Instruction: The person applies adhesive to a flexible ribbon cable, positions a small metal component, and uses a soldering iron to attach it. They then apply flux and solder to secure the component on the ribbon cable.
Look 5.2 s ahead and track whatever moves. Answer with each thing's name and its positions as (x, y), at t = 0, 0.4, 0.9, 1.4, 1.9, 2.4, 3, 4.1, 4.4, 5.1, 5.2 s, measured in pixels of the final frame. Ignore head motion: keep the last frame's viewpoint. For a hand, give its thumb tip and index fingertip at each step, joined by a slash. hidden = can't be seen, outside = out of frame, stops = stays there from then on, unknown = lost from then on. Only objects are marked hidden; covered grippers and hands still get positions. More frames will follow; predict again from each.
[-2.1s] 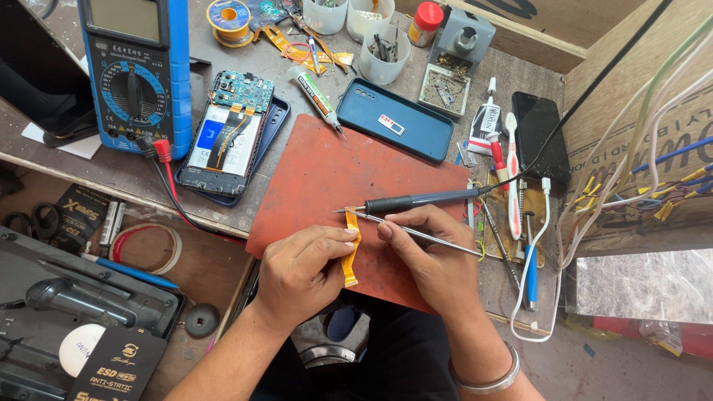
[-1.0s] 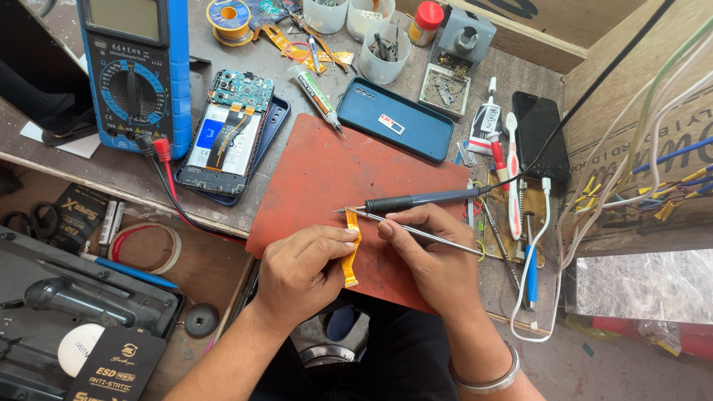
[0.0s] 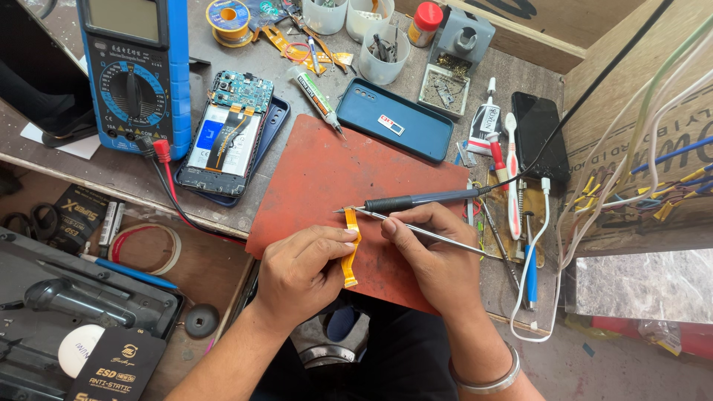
orange flexible ribbon cable: (353, 247) (352, 248) (353, 248) (354, 246) (351, 239) (351, 247) (349, 251) (339, 261) (331, 250) (327, 257) (318, 259)
metal tweezers: (422, 232) (419, 232) (419, 232) (424, 229) (422, 231) (431, 228) (442, 227) (457, 235) (452, 236) (461, 239) (462, 255)
left hand: (347, 245)/(348, 242) (346, 244)/(347, 242) (348, 244)/(347, 242) (348, 245)/(347, 243) (344, 241)/(345, 236) (348, 245)/(344, 246) (342, 251)/(339, 260) (320, 266)/(328, 265) (316, 261)/(320, 253) (318, 280)/(322, 283) (336, 297)/(334, 295)
right hand: (389, 225)/(392, 221) (386, 227)/(389, 221) (384, 227)/(388, 219) (390, 223)/(393, 215) (393, 226)/(397, 219) (402, 222)/(405, 214) (418, 218)/(419, 214) (437, 225)/(435, 220) (431, 227)/(432, 221) (439, 231)/(444, 224) (433, 244)/(453, 238)

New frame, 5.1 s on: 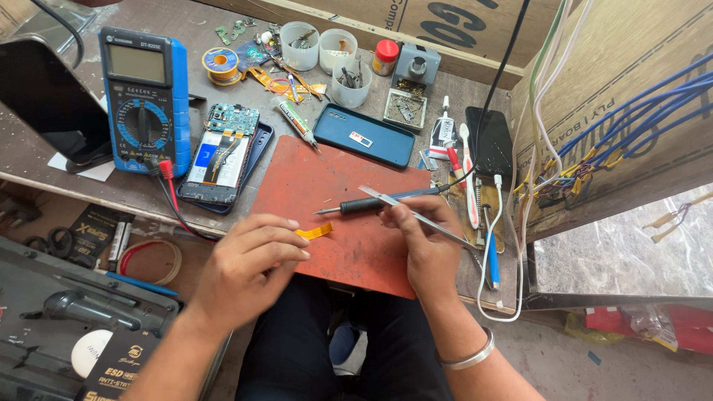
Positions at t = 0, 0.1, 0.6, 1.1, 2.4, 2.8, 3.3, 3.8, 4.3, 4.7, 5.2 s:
orange flexible ribbon cable: (304, 234) (296, 236) (296, 236) (296, 236) (296, 236) (296, 236) (320, 225) stops
metal tweezers: (420, 217) (419, 227) (337, 344) (223, 293) (233, 304) (218, 271) (273, 237) (281, 228) stops
soldering iron: (383, 200) (383, 200) (383, 200) (380, 201) (623, 329) (591, 311) (430, 230) (427, 234) (431, 231) (444, 186) (441, 43)
left hand: (298, 254)/(300, 253) (312, 265)/(309, 259) (325, 316)/(327, 291) (257, 286)/(267, 269) (269, 291)/(275, 274) (260, 269)/(274, 263) (310, 234)/(310, 223) (316, 225)/(314, 217) stops
right hand: (400, 211)/(406, 206) (393, 219)/(410, 214) (329, 338)/(329, 312) (378, 218)/(375, 194) (590, 291)/(609, 257) (540, 308)/(538, 292) (414, 222)/(417, 220) (397, 236)/(406, 218) (396, 232)/(408, 217) (423, 178)/(420, 158) (429, 49)/(438, 43)

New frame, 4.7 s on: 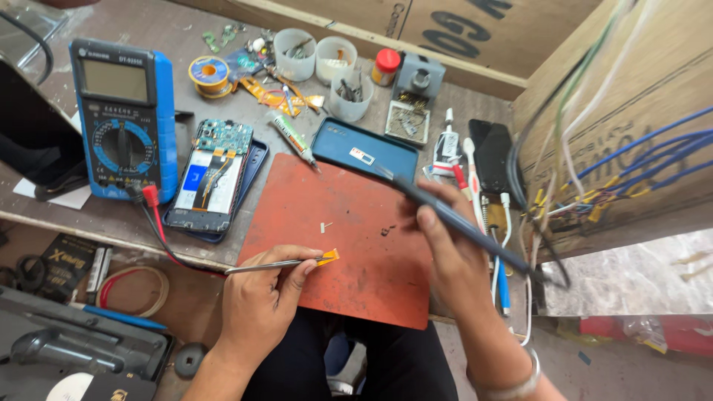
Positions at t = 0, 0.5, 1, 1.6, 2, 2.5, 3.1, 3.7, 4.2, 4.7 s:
soldering iron: (452, 218) (441, 60) (423, 79) stops
flux syringe with green and white label: (292, 137) (292, 137) (292, 137) (284, 134) (273, 136) (406, 232) (397, 236) (399, 232) stops
right hand: (426, 207)/(421, 183) (425, 63)/(434, 56) (407, 86)/(422, 63) (289, 142)/(305, 122) (287, 139)/(289, 106) (420, 227)/(407, 209) (438, 202)/(402, 245) (434, 203)/(404, 245) (433, 201)/(402, 244) (432, 196)/(401, 239)

